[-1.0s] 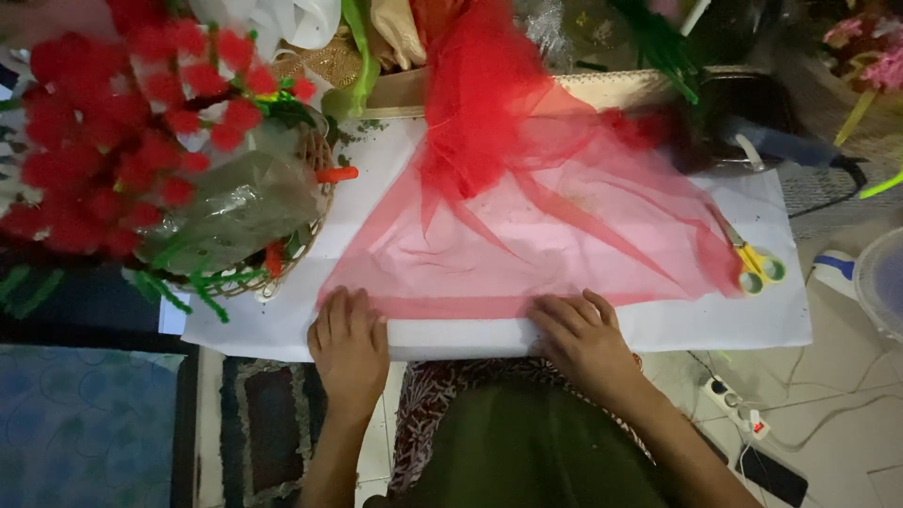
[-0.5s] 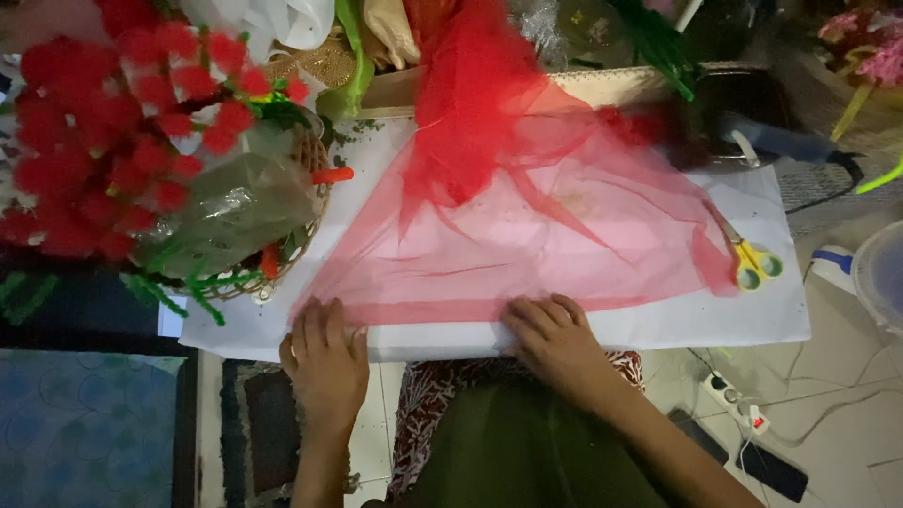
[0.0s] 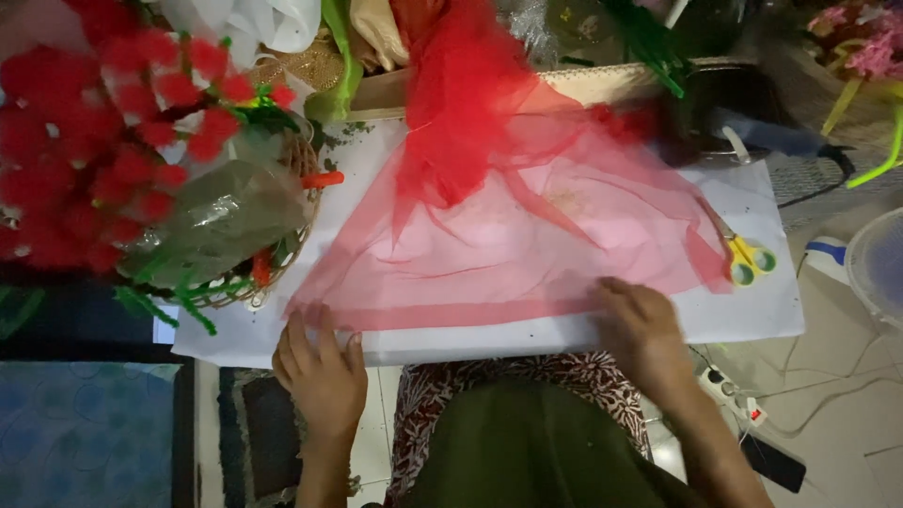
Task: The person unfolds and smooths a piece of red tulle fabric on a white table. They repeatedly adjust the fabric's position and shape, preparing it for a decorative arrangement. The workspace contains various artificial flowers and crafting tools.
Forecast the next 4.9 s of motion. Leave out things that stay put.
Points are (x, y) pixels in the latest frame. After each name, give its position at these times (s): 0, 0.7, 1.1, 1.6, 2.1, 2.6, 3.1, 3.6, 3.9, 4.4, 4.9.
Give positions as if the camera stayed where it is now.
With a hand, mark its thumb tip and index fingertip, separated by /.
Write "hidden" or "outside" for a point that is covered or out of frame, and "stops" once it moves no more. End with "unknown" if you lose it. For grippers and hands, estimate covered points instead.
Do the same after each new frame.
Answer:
yellow-handled scissors: (738, 248) (736, 244) (723, 226) (728, 263) (737, 278) (779, 281) (791, 253) (713, 201) (717, 199) (708, 200) (701, 194)
left hand: (353, 335)/(324, 308) (472, 359)/(464, 317) (465, 361)/(455, 317) (465, 362)/(453, 319) (464, 364)/(451, 318) (463, 363)/(451, 318) (464, 363)/(452, 319) (467, 366)/(450, 318) (468, 371)/(454, 323) (450, 315)/(437, 270) (450, 314)/(433, 271)
right hand: (596, 317)/(594, 293) (750, 253)/(742, 236) (725, 237)/(728, 224) (747, 259)/(743, 249) (742, 292)/(747, 267) (781, 290)/(781, 270) (799, 273)/(799, 244) (727, 211)/(717, 193) (767, 222)/(762, 215) (722, 222)/(720, 197) (740, 217)/(739, 209)

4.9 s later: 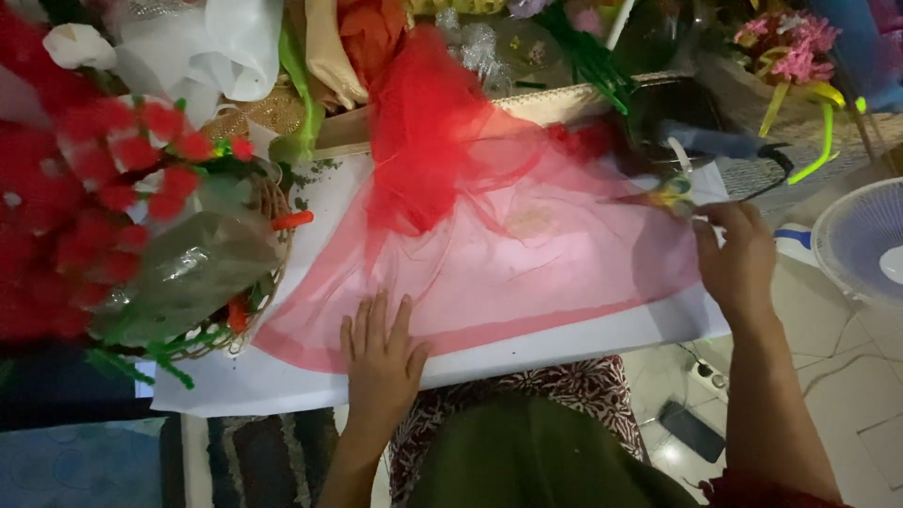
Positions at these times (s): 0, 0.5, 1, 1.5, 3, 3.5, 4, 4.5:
left hand: (430, 342)/(409, 301) (442, 347)/(438, 332) (452, 338)/(451, 339) (444, 324)/(450, 328) (442, 345)/(447, 338) (441, 357)/(452, 348) (445, 355)/(456, 346) (466, 336)/(462, 306)
right hand: (696, 220)/(695, 213) (694, 252)/(697, 253) (719, 240)/(719, 228) (717, 226)/(718, 215) (725, 241)/(719, 239) (723, 270)/(714, 260) (722, 277)/(701, 259) (726, 265)/(712, 255)

